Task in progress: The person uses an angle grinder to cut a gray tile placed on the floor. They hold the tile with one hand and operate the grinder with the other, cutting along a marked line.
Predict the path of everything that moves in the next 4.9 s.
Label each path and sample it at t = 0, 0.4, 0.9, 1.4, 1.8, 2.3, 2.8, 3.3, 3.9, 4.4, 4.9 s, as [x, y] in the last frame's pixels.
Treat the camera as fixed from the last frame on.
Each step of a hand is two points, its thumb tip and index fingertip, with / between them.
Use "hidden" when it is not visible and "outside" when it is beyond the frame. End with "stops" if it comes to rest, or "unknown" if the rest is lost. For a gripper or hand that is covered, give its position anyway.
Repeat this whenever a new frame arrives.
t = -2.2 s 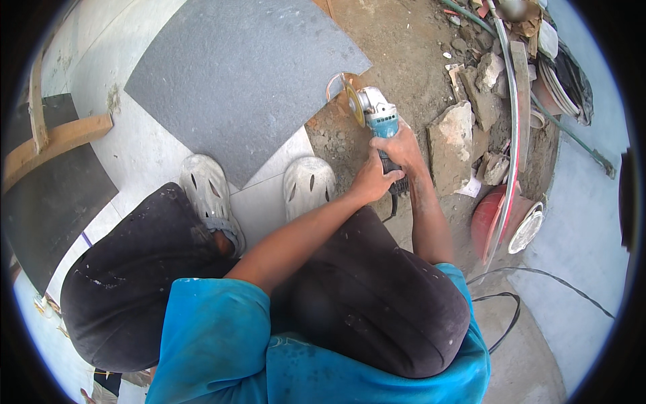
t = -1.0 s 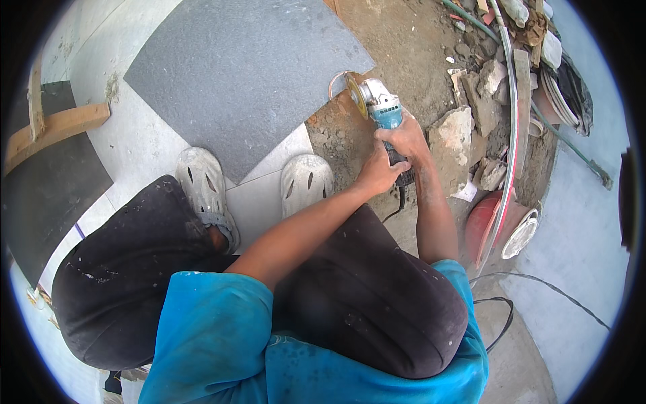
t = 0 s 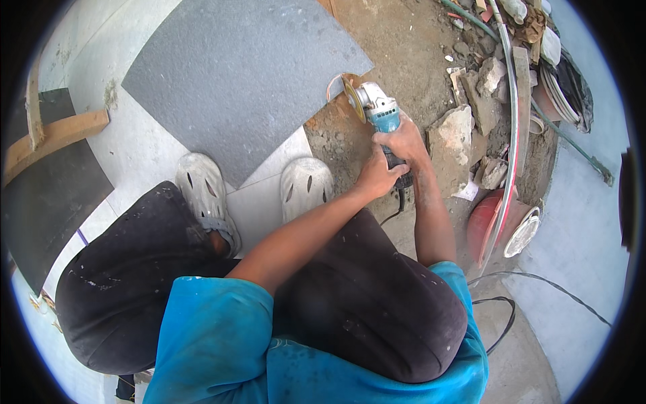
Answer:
teal angle grinder: [384, 119] [384, 118] [384, 136] [384, 132] [382, 132] [372, 129] [398, 144] [402, 172] [406, 177] [405, 180] [404, 173]
gray tile with curved notch: [241, 73] [241, 73] [241, 73] [241, 73] [241, 73] [241, 73] [241, 73] [235, 63] [240, 65] [276, 53] [269, 47]
left hand: [408, 168]/[379, 140] [408, 167]/[377, 139] [404, 186]/[377, 157] [404, 182]/[373, 153] [400, 181]/[370, 155] [391, 185]/[372, 154] [266, 53]/[258, 50] outside outside outside [372, 63]/[365, 61]
right hand: [378, 136]/[385, 113] [377, 135]/[384, 114] [377, 153]/[384, 132] [377, 150]/[383, 128] [373, 149]/[380, 127] [366, 157]/[380, 134] [384, 156]/[399, 146] [387, 177]/[394, 171] [391, 179]/[395, 174] [391, 180]/[395, 174] [388, 175]/[392, 168]

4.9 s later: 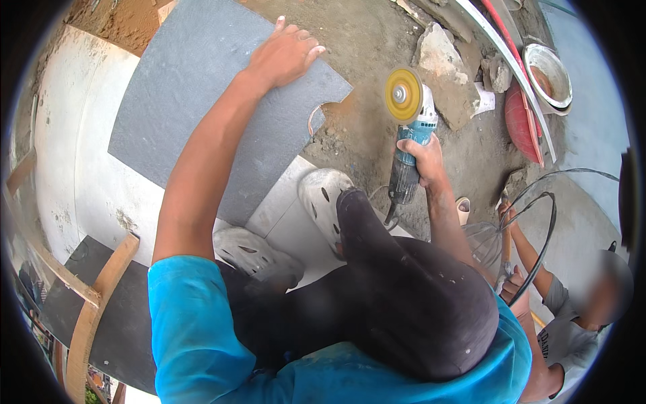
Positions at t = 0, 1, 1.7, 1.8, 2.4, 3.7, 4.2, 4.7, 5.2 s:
teal angle grinder: [416, 132] [409, 123] [351, 116] [351, 115] [343, 108] [340, 101] [340, 99] [339, 99] [348, 110]
gray tile with curved notch: [217, 106] [196, 113] [190, 131] stops
left hand: [318, 48]/[310, 48] [251, 163]/[206, 147] [397, 160]/[356, 130] [397, 159]/[356, 129] [392, 152]/[349, 126] [387, 143]/[344, 121] [386, 141]/[343, 121] [385, 139]/[340, 119] [394, 150]/[351, 131]
right hand: [401, 143]/[402, 132] [396, 137]/[395, 123] [347, 138]/[347, 110] [346, 137]/[347, 109] [340, 131]/[340, 106] [337, 124]/[338, 102] [336, 122]/[337, 101] [335, 122]/[336, 102] [342, 132]/[343, 110]

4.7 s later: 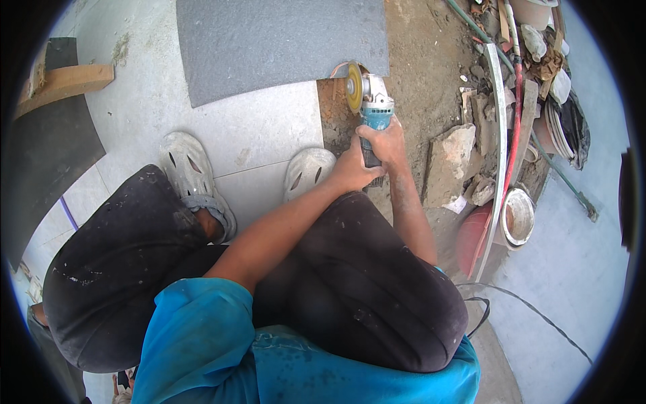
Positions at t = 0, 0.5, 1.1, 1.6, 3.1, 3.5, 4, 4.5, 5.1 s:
teal angle grinder: [376, 116] [377, 128] [377, 125] [377, 121] [378, 130] [375, 126] [374, 122] stops
left hand: [384, 171]/[360, 131] [385, 183]/[361, 146] [386, 179]/[361, 142] [385, 175]/[360, 139] [387, 182]/[358, 146] [385, 179]/[357, 144] [386, 175]/[357, 139] [387, 172]/[354, 136] [387, 171]/[353, 135]

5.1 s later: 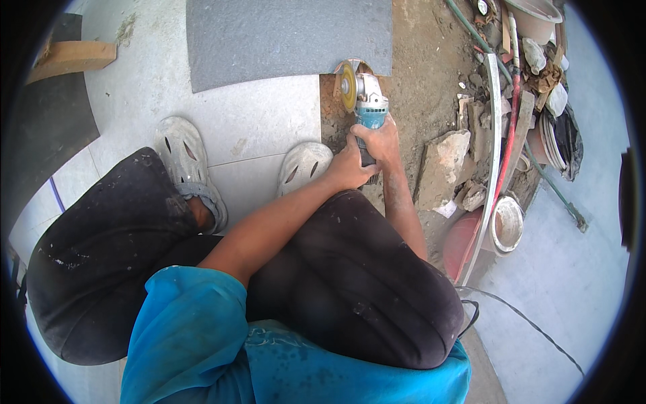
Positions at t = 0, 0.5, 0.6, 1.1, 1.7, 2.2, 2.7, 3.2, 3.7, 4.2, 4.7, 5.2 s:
left hand: [381, 169]/[349, 132] [380, 179]/[351, 142] [380, 178]/[351, 142] [380, 175]/[350, 138] [379, 173]/[348, 137] [378, 177]/[352, 138] [374, 181]/[348, 140] [372, 178]/[346, 138] stops
right hand: [357, 128]/[367, 114] [356, 137]/[366, 121] [355, 136]/[366, 121] [355, 132]/[366, 119] [354, 131]/[366, 116] [355, 135]/[365, 121] [353, 139]/[362, 127] [351, 138]/[361, 124] stops

